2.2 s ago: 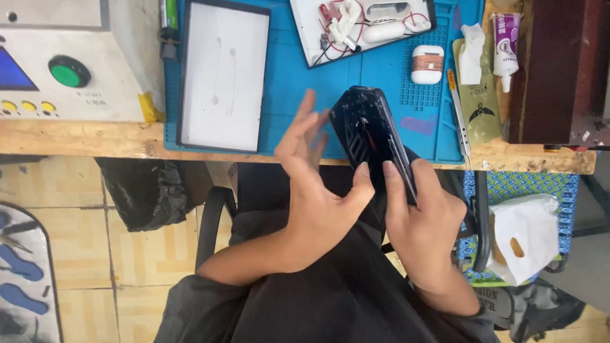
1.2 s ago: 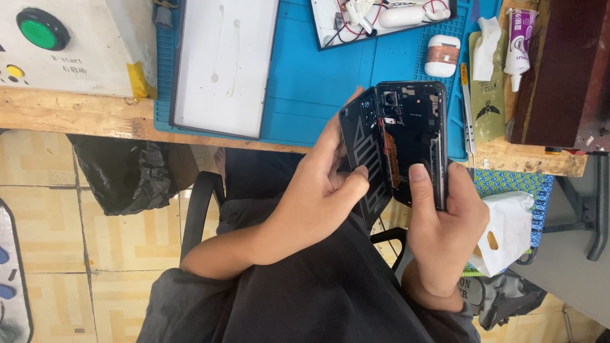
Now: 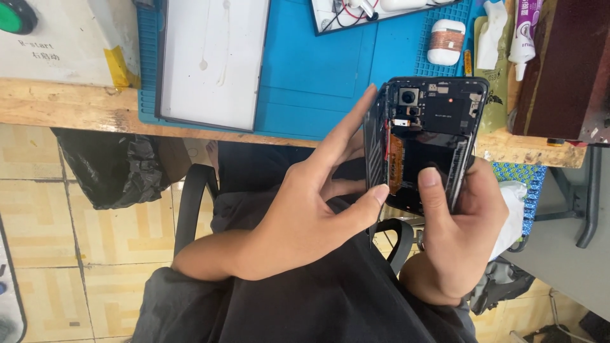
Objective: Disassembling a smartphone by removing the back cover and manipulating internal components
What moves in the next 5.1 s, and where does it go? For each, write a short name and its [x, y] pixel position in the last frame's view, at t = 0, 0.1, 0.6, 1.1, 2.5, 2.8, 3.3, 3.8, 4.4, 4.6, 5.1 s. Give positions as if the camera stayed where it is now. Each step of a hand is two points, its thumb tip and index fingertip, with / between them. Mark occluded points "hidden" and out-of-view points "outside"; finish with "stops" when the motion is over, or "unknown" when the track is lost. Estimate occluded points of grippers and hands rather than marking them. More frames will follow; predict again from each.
opened smartphone body: [431, 145] [431, 149] [429, 154] [428, 156] [437, 153] [434, 152] [430, 150] [427, 150] [427, 146] [428, 146] [421, 137]
dark phone back cover: [376, 152] [381, 158] [389, 162] [390, 165] [388, 172] [382, 172] [370, 175] [364, 176] [362, 165] [364, 163] [359, 138]
left hand: [386, 189]/[370, 89] [390, 195]/[376, 95] [399, 213]/[377, 113] [399, 218]/[377, 119] [392, 225]/[377, 123] [387, 224]/[372, 123] [374, 215]/[364, 128] [361, 205]/[361, 128] [357, 185]/[361, 120] [359, 182]/[365, 120] [394, 134]/[372, 82]
right hand: [431, 171]/[440, 167] [410, 174]/[442, 155] [394, 163]/[439, 135] [389, 162]/[442, 137] [391, 169]/[434, 134] [389, 169]/[432, 132] [387, 169]/[424, 133] [387, 169]/[421, 130] [391, 166]/[421, 127] [390, 163]/[426, 126] [397, 158]/[422, 138]

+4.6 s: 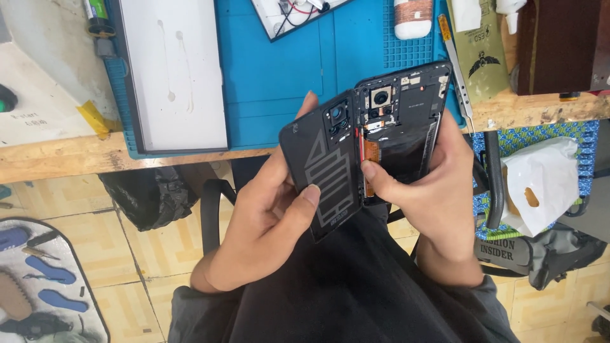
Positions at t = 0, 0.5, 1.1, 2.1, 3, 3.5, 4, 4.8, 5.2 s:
opened smartphone body: [400, 133] [394, 127] [458, 149] [440, 142] [424, 114] [341, 104] [326, 95] [334, 99] [334, 99]
dark phone back cover: [323, 167] [317, 138] hidden [350, 159] [299, 157] [288, 195] [282, 202] [289, 165] [304, 165]
left hand: [319, 188]/[320, 122] [356, 130]/[326, 80] [455, 163]/[444, 138] [391, 166]/[385, 142] [340, 161]/[329, 118] [309, 192]/[321, 164] [300, 201]/[315, 172] [301, 179]/[265, 103] [314, 179]/[278, 108]
right hand: [363, 158]/[395, 113] [365, 153]/[395, 126] [446, 177]/[431, 133] [393, 157]/[439, 122] [394, 133]/[436, 110] [326, 93]/[339, 85] [312, 83]/[322, 67] [336, 141]/[405, 151] [329, 144]/[387, 139]

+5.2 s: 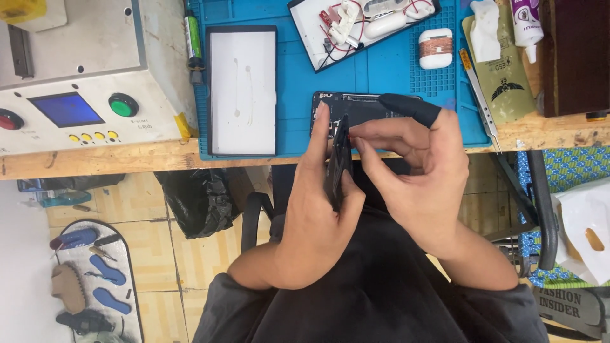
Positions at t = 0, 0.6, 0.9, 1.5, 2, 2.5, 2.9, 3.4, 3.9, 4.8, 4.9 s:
dark phone back cover: [338, 162] [344, 161] [342, 161] [339, 161] [338, 161] [222, 140] [257, 61] [260, 54] [247, 89] stops
left hand: [346, 174]/[321, 113] [353, 173]/[330, 116] [355, 173]/[329, 115] [352, 172]/[326, 113] [358, 173]/[319, 114] [249, 145]/[198, 90] [279, 69]/[238, 34] [289, 61]/[236, 26] [359, 215]/[364, 198] [349, 195]/[346, 186] [348, 196]/[347, 187]
right hand: [360, 142]/[407, 136] [358, 141]/[418, 141] [353, 139]/[409, 140] [351, 142]/[409, 139] [352, 141]/[406, 132] [395, 119]/[452, 114] [383, 162]/[419, 133] [389, 189]/[408, 141] [370, 212]/[390, 180] [365, 195]/[388, 164] [364, 195]/[391, 168]

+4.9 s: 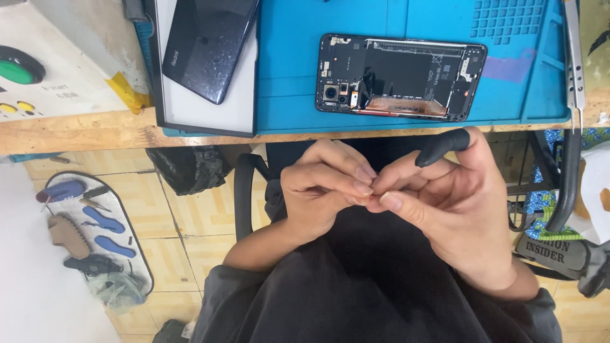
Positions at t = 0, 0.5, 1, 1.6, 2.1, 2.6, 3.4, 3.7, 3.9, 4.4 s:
left hand: [365, 202]/[365, 191] [366, 206]/[362, 197] [360, 189]/[355, 177] [341, 153]/[338, 157] [329, 146]/[337, 146] [318, 132]/[335, 132] [361, 121]/[351, 92] [362, 119]/[353, 92] [370, 120]/[353, 98] [366, 118]/[356, 97]
right hand: [387, 200]/[428, 163] [379, 217]/[456, 168] [373, 196]/[402, 169] [376, 138]/[381, 117] [382, 134]/[387, 110] [373, 128]/[382, 106] [376, 127]/[382, 110] [379, 134]/[393, 109] [397, 130]/[420, 106] [391, 139]/[405, 131]

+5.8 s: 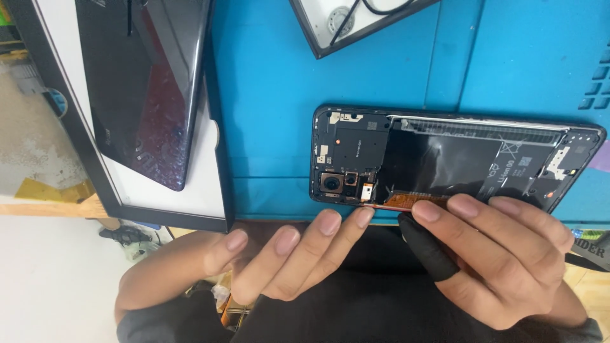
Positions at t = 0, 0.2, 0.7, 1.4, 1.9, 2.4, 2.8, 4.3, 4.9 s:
left hand: [410, 220]/[412, 192] [422, 213]/[425, 183] [365, 236]/[359, 237] [373, 209]/[376, 210] [357, 223]/[364, 222] outside outside outside outside
right hand: [426, 243]/[433, 253] [420, 239]/[425, 245] [441, 257]/[450, 252] [451, 263]/[456, 231] [454, 256]/[459, 223] [391, 238]/[416, 253] [431, 287]/[392, 216] [379, 241]/outside [385, 251]/outside

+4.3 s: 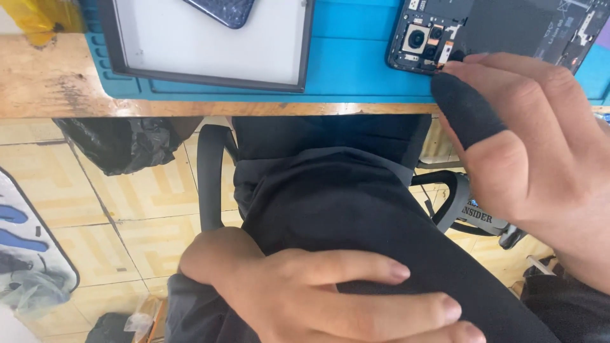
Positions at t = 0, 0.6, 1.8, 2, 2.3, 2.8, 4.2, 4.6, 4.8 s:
left hand: outside/[463, 340] [429, 254]/[464, 255] [421, 250]/[458, 253] [421, 250]/[458, 253] [422, 245]/[454, 247] [422, 248]/[453, 252] outside/[423, 310] [444, 86]/[459, 79] [461, 77]/[476, 68]
right hand: [431, 112]/[470, 142] [441, 117]/[483, 136] [448, 70]/[451, 159] [442, 89]/[461, 141] [444, 120]/[476, 160] [441, 130]/[447, 144] [480, 85]/[492, 48] outside outside

